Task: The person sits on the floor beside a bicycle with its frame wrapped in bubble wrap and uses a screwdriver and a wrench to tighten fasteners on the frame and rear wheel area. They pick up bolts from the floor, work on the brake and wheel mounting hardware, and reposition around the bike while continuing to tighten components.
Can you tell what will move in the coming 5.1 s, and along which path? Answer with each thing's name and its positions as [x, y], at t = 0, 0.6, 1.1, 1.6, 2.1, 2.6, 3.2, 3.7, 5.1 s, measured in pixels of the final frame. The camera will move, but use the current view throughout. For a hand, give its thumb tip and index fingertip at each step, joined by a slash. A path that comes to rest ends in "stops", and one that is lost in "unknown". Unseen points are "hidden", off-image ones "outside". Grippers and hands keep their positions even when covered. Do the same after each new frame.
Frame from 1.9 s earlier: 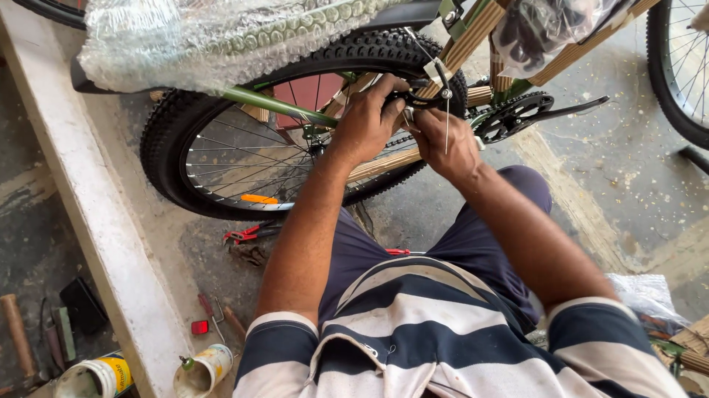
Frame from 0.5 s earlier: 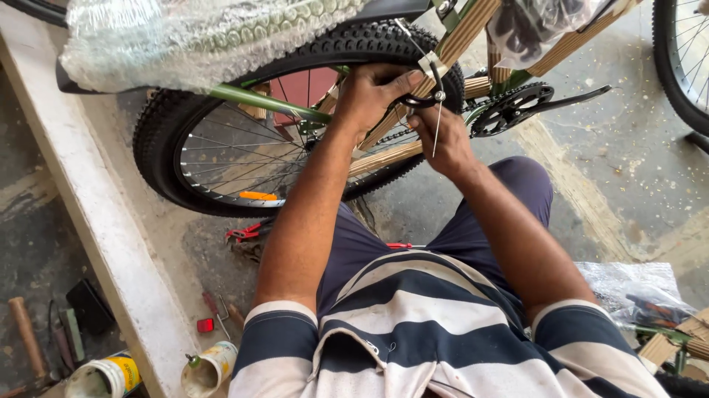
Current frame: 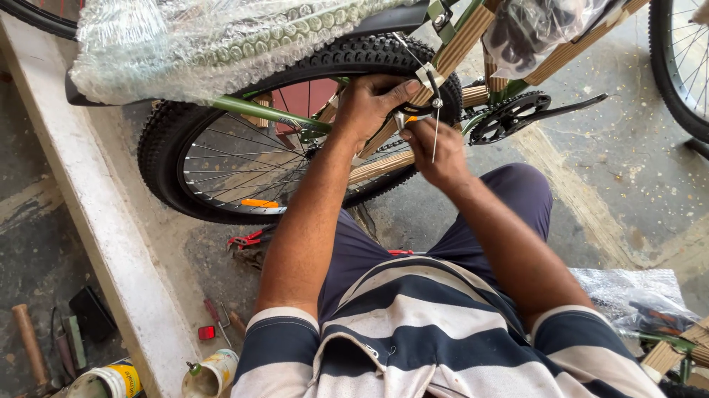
silver socket wrench: [401, 123] [401, 122] [414, 132] [385, 180] [402, 159] [394, 168] [453, 107] [449, 114] [418, 142]
black caliper brake with cable: [425, 105] [428, 105] [425, 109] [418, 113] [417, 114] [414, 125] [415, 112] [412, 118] [399, 128]
left hand: [416, 89]/[411, 88] [417, 88]/[410, 88] [415, 90]/[409, 92] [394, 91]/[405, 82] [406, 96]/[411, 85] [401, 102]/[411, 90] [406, 126]/[393, 116] [393, 109]/[390, 93] [391, 107]/[407, 96]
right hand: [402, 129]/[407, 129] [397, 133]/[405, 126] [407, 138]/[419, 138] [401, 120]/[394, 122] [400, 120]/[402, 121] [403, 124]/[407, 119] [418, 90]/[413, 84] [424, 91]/[414, 91] [395, 122]/[398, 118]

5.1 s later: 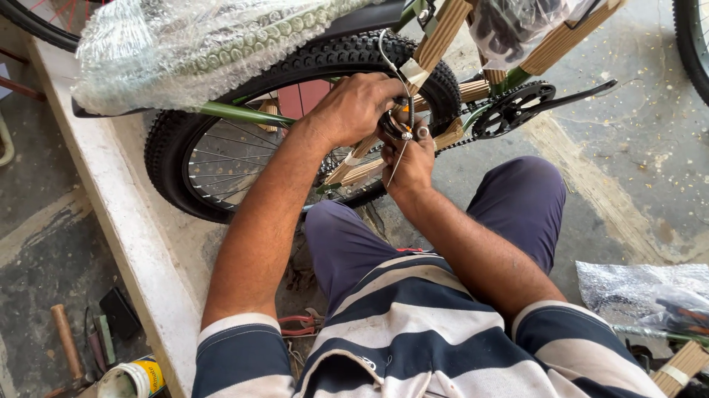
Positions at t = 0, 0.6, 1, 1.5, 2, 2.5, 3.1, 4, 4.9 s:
silver socket wrench: [419, 137] [418, 135] [416, 133] [414, 130] [410, 129] [396, 167] [399, 171] [405, 155] [431, 217]
left hand: [388, 103]/[404, 92] [392, 102]/[401, 93] [386, 105]/[404, 90] [375, 108]/[387, 105] [385, 110]/[400, 98] [394, 107]/[396, 92] [389, 95]/[390, 77] [395, 97]/[392, 86] [379, 192]/[379, 180]
right hand: [394, 118]/[398, 114] [398, 117]/[396, 115] [396, 114]/[396, 113] [395, 118]/[393, 114] [390, 115]/[389, 114] [390, 114]/[390, 114] [389, 115]/[387, 118] [409, 111]/[404, 108] [429, 181]/[424, 182]

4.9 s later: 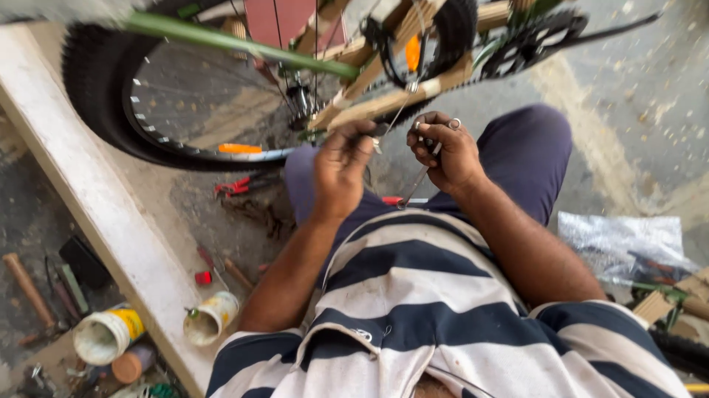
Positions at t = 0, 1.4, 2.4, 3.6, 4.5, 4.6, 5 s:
silver socket wrench: [427, 168] [561, 202] [533, 233] [556, 229] stops
black brake pad with threaded stud: [374, 133] [362, 181] [370, 190] [393, 180] [424, 184] [413, 183] [404, 180]
left hand: [371, 138]/[371, 123] [358, 180]/[365, 171] [367, 194]/[369, 183] [395, 186]/[395, 175] [421, 191]/[428, 176] [413, 190]/[420, 176] [400, 183]/[404, 171]
right hand: [425, 126]/[419, 126] [561, 171]/[559, 177] [535, 215]/[540, 216] [525, 178]/[527, 178] [503, 164]/[513, 146] [560, 152]/[568, 147] [521, 229]/[524, 229]

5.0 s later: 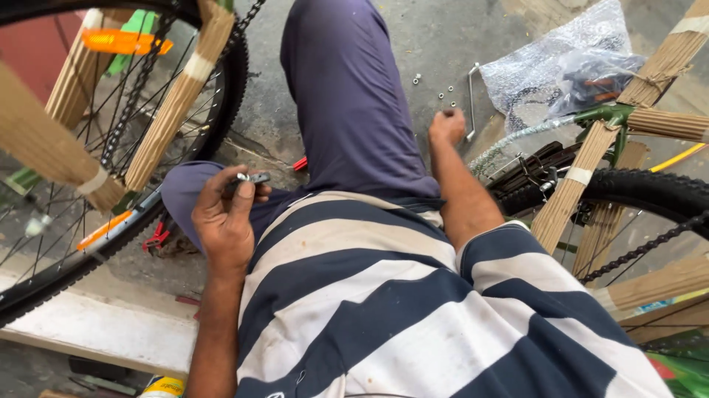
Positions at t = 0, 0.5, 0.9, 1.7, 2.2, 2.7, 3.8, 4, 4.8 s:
black brake pad with threaded stud: [250, 178] [264, 174] [267, 154] [233, 189] [176, 207] outside outside outside outside
left hand: [247, 185]/[244, 169] [268, 178]/[266, 162] [275, 158]/[271, 139] [247, 189]/[239, 166] [162, 214]/[162, 195] outside outside outside outside
right hand: [445, 100]/[449, 98] [447, 104]/[455, 102] [414, 45]/[417, 42] [251, 189]/[234, 184] [203, 185]/[177, 171] [21, 52]/[7, 34] [29, 64]/[7, 39] outside outside

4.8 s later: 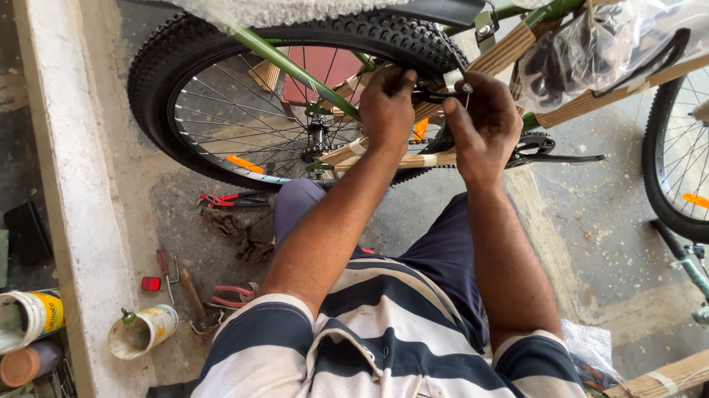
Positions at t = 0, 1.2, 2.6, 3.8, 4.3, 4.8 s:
left hand: [412, 75]/[406, 72] [407, 73]/[408, 78] [417, 93]/[412, 75] [365, 90]/[363, 94] [356, 101]/[368, 100] [356, 107]/[365, 98]
right hand: [456, 100]/[469, 79] [477, 63]/[474, 67] [488, 66]/[480, 68] [466, 306]/[470, 305] [483, 311]/[487, 310] [479, 307]/[480, 305]

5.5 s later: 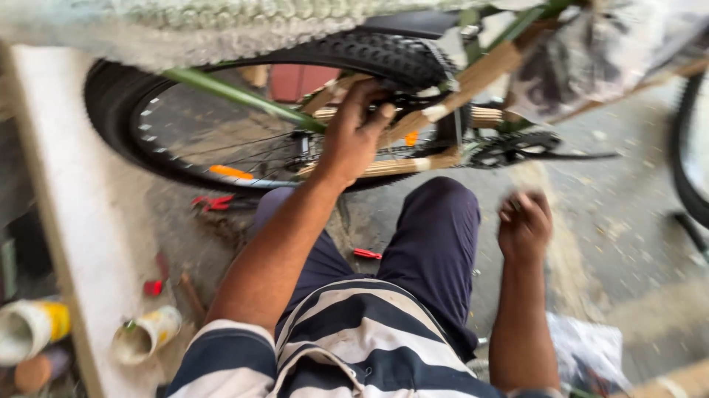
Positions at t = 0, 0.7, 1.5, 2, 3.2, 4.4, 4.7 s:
black brake pad with threaded stud: [384, 101] [388, 97] [386, 92] [380, 90] [378, 89] [355, 82] hidden
black caliper brake with cable: [419, 99] [424, 95] [415, 97] [410, 96] [408, 94] [373, 86] [348, 70]
left hand: [392, 107]/[386, 86] [404, 101]/[397, 82] [392, 104]/[389, 83] [384, 102]/[383, 82] [382, 100]/[383, 79] [353, 101]/[353, 74] [336, 100]/[335, 75]
right hand: [519, 197]/[519, 199] [405, 115]/[408, 110] [393, 116]/[405, 110] [389, 115]/[399, 125] [387, 112]/[397, 110] [494, 254]/[498, 232] [533, 255]/[537, 256]

